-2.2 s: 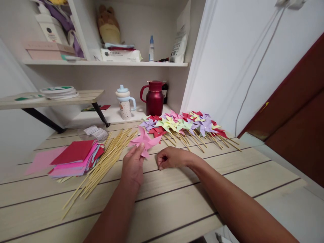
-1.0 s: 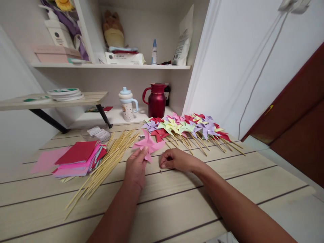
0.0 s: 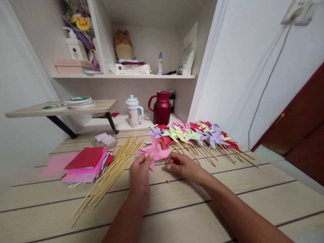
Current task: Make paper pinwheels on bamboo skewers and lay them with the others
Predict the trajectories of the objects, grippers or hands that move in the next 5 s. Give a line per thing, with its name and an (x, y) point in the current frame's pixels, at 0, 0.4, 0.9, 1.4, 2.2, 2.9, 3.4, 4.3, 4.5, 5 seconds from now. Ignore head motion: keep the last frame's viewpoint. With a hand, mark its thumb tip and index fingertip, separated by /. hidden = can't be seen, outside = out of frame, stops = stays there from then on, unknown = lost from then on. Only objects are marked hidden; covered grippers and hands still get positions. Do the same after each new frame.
pink paper pinwheel: (154, 152) (159, 154) (165, 155) (166, 156) (167, 155) (167, 156) (168, 156) (166, 155) (162, 154) (152, 151)
left hand: (155, 154)/(154, 153) (159, 156)/(158, 156) (166, 159)/(165, 160) (168, 160)/(164, 162) (168, 160)/(166, 161) (166, 160)/(163, 162) (167, 160)/(165, 163) (164, 158)/(164, 160) (160, 156)/(160, 155) (152, 152)/(151, 156)
right hand: (166, 168)/(166, 165) (169, 159)/(167, 144) (167, 158)/(167, 154) (169, 158)/(169, 159) (170, 157)/(169, 158) (170, 159)/(168, 158) (170, 158)/(169, 157) (169, 157)/(168, 156) (173, 153)/(171, 148) (169, 178)/(173, 180)

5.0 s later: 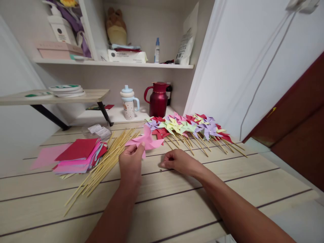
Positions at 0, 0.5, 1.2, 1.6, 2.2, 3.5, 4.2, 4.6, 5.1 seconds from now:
pink paper pinwheel: (145, 142) (144, 142) (144, 142) (145, 142) (153, 143) (158, 143) stops
small metal thumbtack: (161, 170) (160, 171) hidden hidden (165, 149) (160, 149) (160, 148) hidden hidden
left hand: (145, 143)/(145, 147) (144, 143)/(142, 149) (144, 143)/(143, 150) (146, 144)/(143, 152) (151, 146)/(150, 147) (157, 148)/(156, 149) (157, 148)/(156, 150) (159, 148)/(156, 153) (158, 148)/(156, 151)
right hand: (162, 167)/(166, 170) (163, 174)/(160, 172) (164, 173)/(161, 173) (161, 165)/(159, 167) (164, 147)/(165, 149) (161, 149)/(161, 150) (161, 149)/(163, 151) (161, 148)/(164, 151) (162, 148)/(171, 142)

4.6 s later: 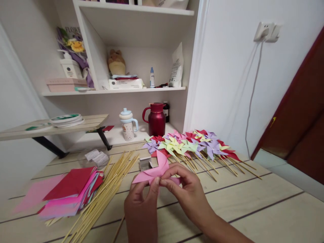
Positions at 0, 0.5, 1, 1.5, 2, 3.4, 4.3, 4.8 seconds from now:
pink paper pinwheel: (158, 173) (159, 173) (159, 174) (161, 177) (161, 177) (164, 178) (166, 190) (166, 192)
left hand: (159, 179)/(157, 185) (158, 179)/(157, 181) (157, 180)/(155, 178) (157, 180)/(153, 179) (158, 180)/(153, 176) (159, 180)/(159, 180) (158, 190)/(162, 189) (158, 190)/(165, 189)
right hand: (161, 179)/(164, 183) (162, 179)/(171, 171) (160, 180)/(161, 161) (161, 180)/(164, 179) (162, 179)/(167, 181) (163, 179)/(169, 181) (170, 183)/(171, 184) (170, 186)/(174, 182)

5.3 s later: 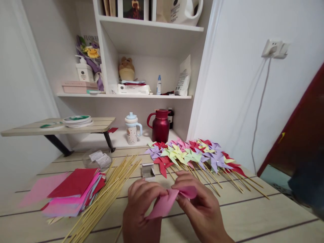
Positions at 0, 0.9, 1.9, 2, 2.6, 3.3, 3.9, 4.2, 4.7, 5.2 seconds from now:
pink paper pinwheel: (171, 198) (175, 206) (180, 205) (180, 205) (169, 184) stops
left hand: (165, 196)/(167, 199) (163, 206)/(170, 201) (167, 211)/(170, 195) (164, 209)/(168, 193) (164, 189)/(165, 192) (163, 187)/(161, 191) (163, 187)/(161, 191) (162, 187)/(160, 190) stops
right hand: (175, 192)/(174, 191) (177, 194)/(181, 186) (183, 198)/(179, 201) (183, 197)/(179, 201) (167, 190)/(170, 182) (164, 197)/(165, 180) (165, 196)/(164, 182) (166, 196)/(165, 184) (165, 196)/(165, 179) (166, 195)/(168, 179)

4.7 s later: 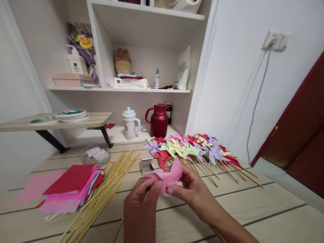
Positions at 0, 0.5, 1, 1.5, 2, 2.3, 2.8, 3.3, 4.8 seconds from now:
pink paper pinwheel: (168, 178) (168, 178) (164, 176) (161, 178) (160, 176) (165, 177) (165, 177) (161, 175) (166, 181)
left hand: (162, 181)/(160, 185) (162, 183)/(161, 185) (162, 181)/(161, 183) (161, 181)/(161, 187) (158, 180)/(158, 187) (159, 182)/(159, 186) (157, 182)/(156, 185) (155, 180)/(156, 186) (161, 182)/(164, 183)
right hand: (166, 189)/(166, 172) (166, 188)/(168, 173) (169, 179)/(180, 166) (168, 182)/(167, 185) (168, 183)/(166, 184) (168, 184)/(168, 187) (170, 184)/(170, 188) stops

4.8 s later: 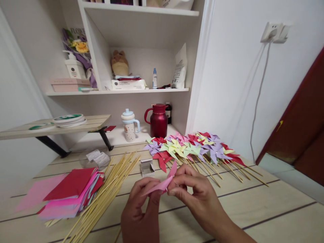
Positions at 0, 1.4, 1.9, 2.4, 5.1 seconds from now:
pink paper pinwheel: (164, 184) (169, 180) (166, 180) (163, 182) (181, 207)
left hand: (158, 185)/(162, 185) (163, 185)/(166, 188) (163, 183)/(163, 185) (165, 183)/(165, 188) unknown
right hand: (168, 186)/(167, 193) (170, 185)/(179, 154) (166, 187)/(166, 169) (168, 184)/(177, 176) (183, 192)/(187, 183)

